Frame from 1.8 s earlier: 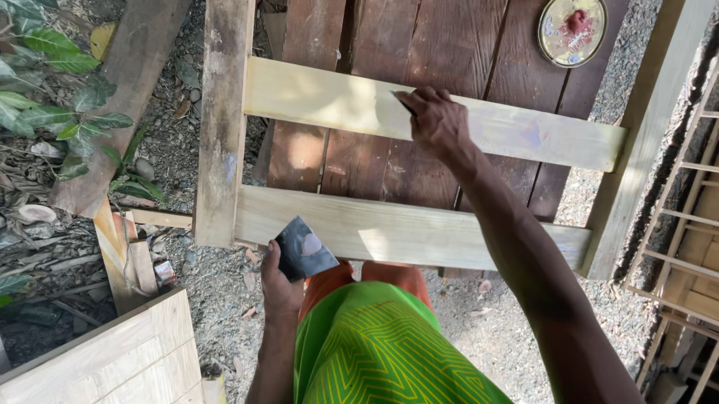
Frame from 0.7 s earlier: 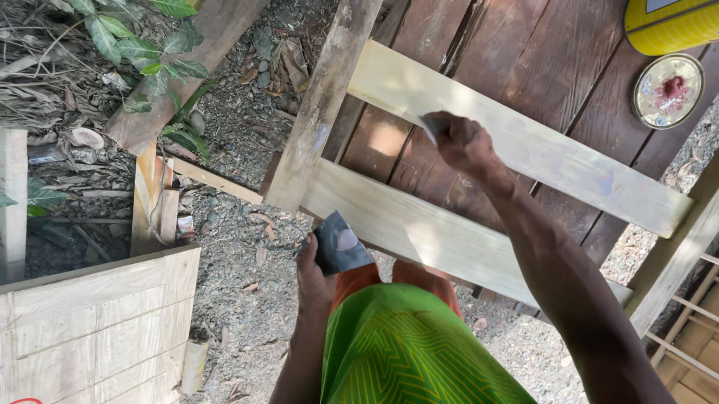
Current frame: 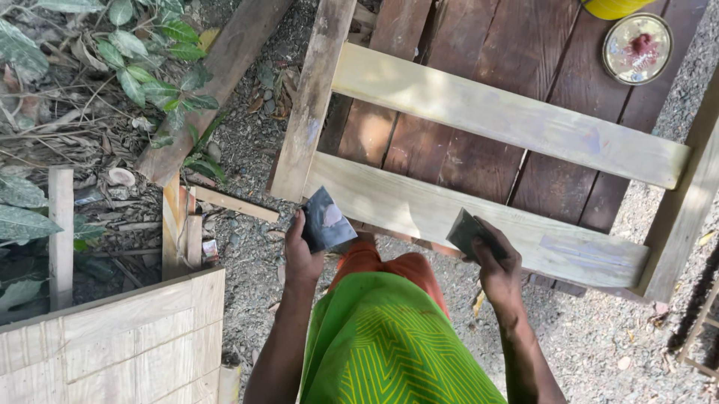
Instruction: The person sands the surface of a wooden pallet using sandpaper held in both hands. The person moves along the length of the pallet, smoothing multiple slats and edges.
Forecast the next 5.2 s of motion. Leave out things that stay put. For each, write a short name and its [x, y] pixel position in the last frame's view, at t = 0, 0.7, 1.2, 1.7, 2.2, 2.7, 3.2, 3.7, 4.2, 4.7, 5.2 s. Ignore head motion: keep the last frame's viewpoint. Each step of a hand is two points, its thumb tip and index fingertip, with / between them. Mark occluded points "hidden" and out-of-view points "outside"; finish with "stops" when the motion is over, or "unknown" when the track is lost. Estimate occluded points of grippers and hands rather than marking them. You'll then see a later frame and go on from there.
metal scraper blade with putty blob: [327, 221] [348, 301] [273, 239] [213, 147] [241, 159] [261, 180] [294, 163] [295, 185] [291, 194] [286, 188] [273, 190]
plain metal scraper blade: [472, 235] [504, 383] [408, 275] [344, 201] [522, 151] [459, 130] [524, 113] [523, 115] [565, 129] [460, 89] [427, 228]
left hand: [296, 212]/[310, 206] [326, 284]/[335, 274] [249, 220]/[254, 216] [193, 121]/[219, 124] [218, 135]/[233, 143] [242, 154]/[253, 153] [275, 140]/[285, 145] [278, 161]/[289, 160] [271, 169]/[284, 171] [268, 161]/[278, 161] [253, 165]/[267, 164]
right hand: [476, 239]/[476, 219] [523, 394]/[519, 368] [417, 278]/[417, 257] [346, 198]/[360, 188] [525, 153]/[530, 141] [463, 137]/[455, 125] [523, 130]/[518, 104] [521, 134]/[513, 108] [566, 137]/[565, 120] [457, 97]/[453, 93] [427, 234]/[428, 212]

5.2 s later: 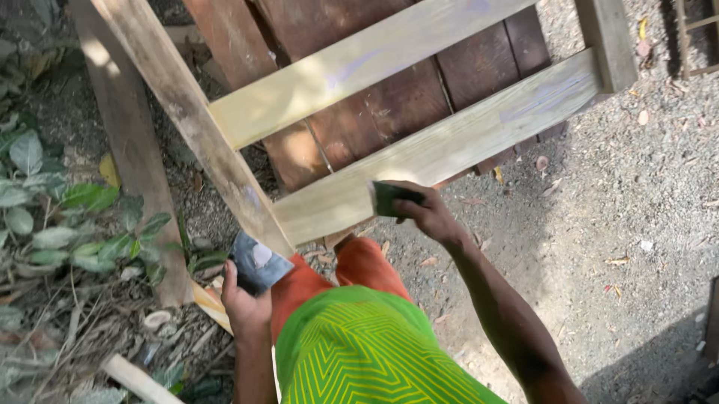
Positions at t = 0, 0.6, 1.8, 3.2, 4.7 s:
metal scraper blade with putty blob: [258, 265] [386, 235] [526, 174] [444, 163] [435, 177]
plain metal scraper blade: [393, 199] [456, 257] [571, 211] [566, 105] [583, 112]
left hand: [226, 262]/[236, 250] [370, 223]/[370, 240] [511, 157]/[507, 173] [431, 154]/[429, 149] [420, 161]/[425, 161]
right hand: [397, 204]/[385, 184] [460, 281]/[446, 270] [577, 231]/[559, 213] [567, 124]/[554, 107] [573, 133]/[572, 112]

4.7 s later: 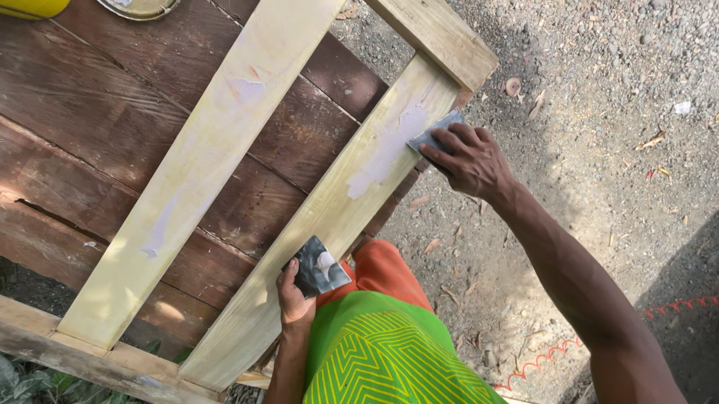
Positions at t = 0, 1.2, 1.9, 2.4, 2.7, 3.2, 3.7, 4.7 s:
metal scraper blade with putty blob: [317, 268] [319, 267] [313, 262] [328, 274] [385, 326] outside outside outside
plain metal scraper blade: [436, 137] [436, 87] [384, 116] [384, 314] [440, 374] [446, 322] outside outside
left hand: [291, 264]/[301, 255] [291, 259]/[305, 253] [294, 255]/[301, 244] [299, 277]/[311, 256] [359, 330]/[360, 306] outside outside outside
right hand: [437, 163]/[420, 147] [431, 104]/[435, 79] [395, 140]/[382, 111] [399, 322]/[386, 303] [444, 366]/[436, 382] [458, 321]/[443, 308] outside outside

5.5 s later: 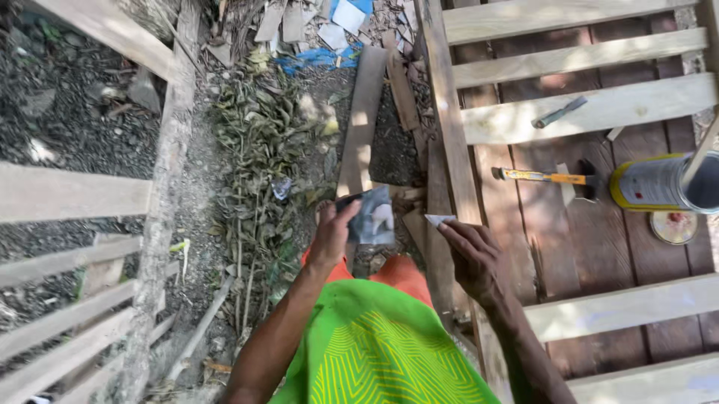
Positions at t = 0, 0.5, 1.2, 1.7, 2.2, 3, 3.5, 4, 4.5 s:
metal scraper blade with putty blob: [367, 217] [450, 118] [425, 32] [415, 54] [419, 76] [418, 73] [420, 79] [413, 78] [410, 79]
plain metal scraper blade: [442, 222] [500, 119] [528, 65] [524, 50] [527, 65] [541, 69] [514, 65] [500, 74] [521, 59]
left hand: [357, 204]/[366, 203] [447, 101]/[453, 105] [413, 12]/[418, 17] [400, 41]/[405, 42] [404, 64]/[410, 67] [403, 62]/[409, 63] [406, 68]/[411, 68] [397, 65]/[403, 66] [394, 68]/[401, 70]
right hand: [450, 240]/[442, 225] [488, 156]/[479, 122] [527, 87]/[514, 62] [512, 68]/[510, 50] [525, 79]/[514, 67] [542, 86]/[529, 75] [510, 76]/[508, 66] [497, 89]/[486, 73] [522, 66]/[518, 56]

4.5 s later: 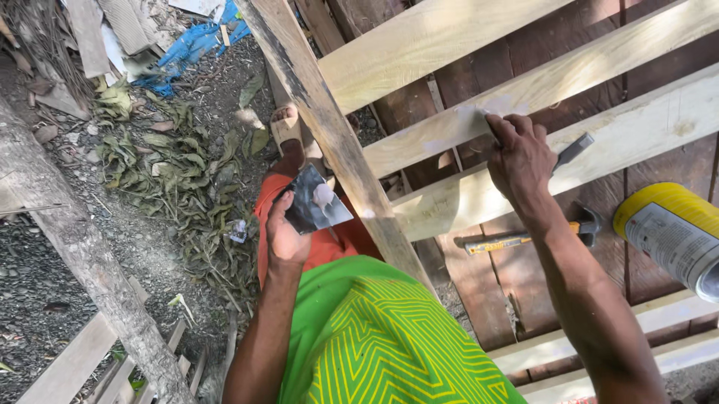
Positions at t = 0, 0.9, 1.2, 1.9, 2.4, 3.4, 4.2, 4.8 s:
metal scraper blade with putty blob: [316, 201] [315, 191] [301, 190] [285, 197] [285, 193] [282, 192] [317, 193] [317, 197]
plain metal scraper blade: [490, 123] [412, 111] [396, 85] [420, 88] [387, 91] [367, 136] [438, 149] [415, 151]
left hand: [285, 198]/[299, 184] [286, 189]/[295, 181] [272, 187]/[279, 180] [257, 195]/[267, 181] [257, 192]/[268, 181] [253, 189]/[265, 175] [289, 189]/[298, 176] [288, 192]/[300, 179]
right hand: [491, 140]/[484, 114] [401, 150]/[393, 123] [397, 116]/[376, 99] [426, 89]/[416, 88] [392, 122]/[370, 101] [386, 146]/[362, 129] [431, 174]/[418, 153] [417, 180]/[395, 158]

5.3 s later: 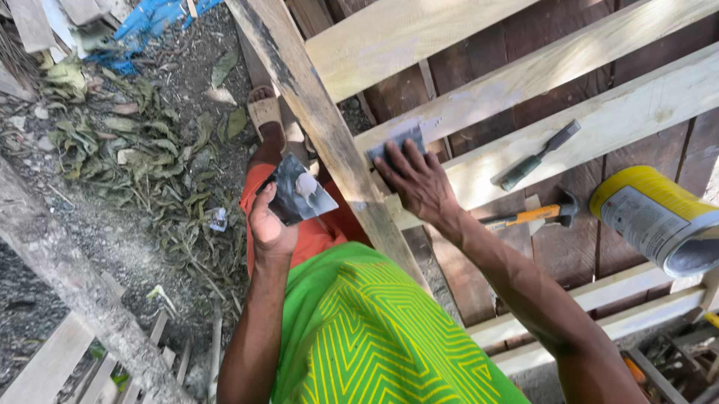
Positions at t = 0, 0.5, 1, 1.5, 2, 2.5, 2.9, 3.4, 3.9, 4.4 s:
metal scraper blade with putty blob: [300, 191] [292, 189] [286, 191] [283, 190] [307, 163] [421, 131] [603, 118] [618, 53] outside outside
plain metal scraper blade: [395, 146] [388, 132] [398, 144] [393, 142] [418, 163] [529, 155] [631, 149] [637, 122] [698, 26] [690, 45]
left hand: [267, 190]/[275, 178] [262, 186]/[274, 172] [255, 186]/[266, 174] [253, 186]/[265, 173] [277, 152]/[290, 144] [406, 109]/[412, 102] [616, 103]/[614, 101] [614, 27]/[612, 40] outside outside
right hand: [399, 183]/[379, 158] [391, 161]/[386, 130] [401, 175]/[379, 148] [390, 176]/[376, 149] [409, 182]/[398, 159] [529, 192]/[534, 159] [599, 192]/[627, 159] [619, 147]/[617, 124] [686, 56]/[670, 42] [676, 68]/[663, 53]

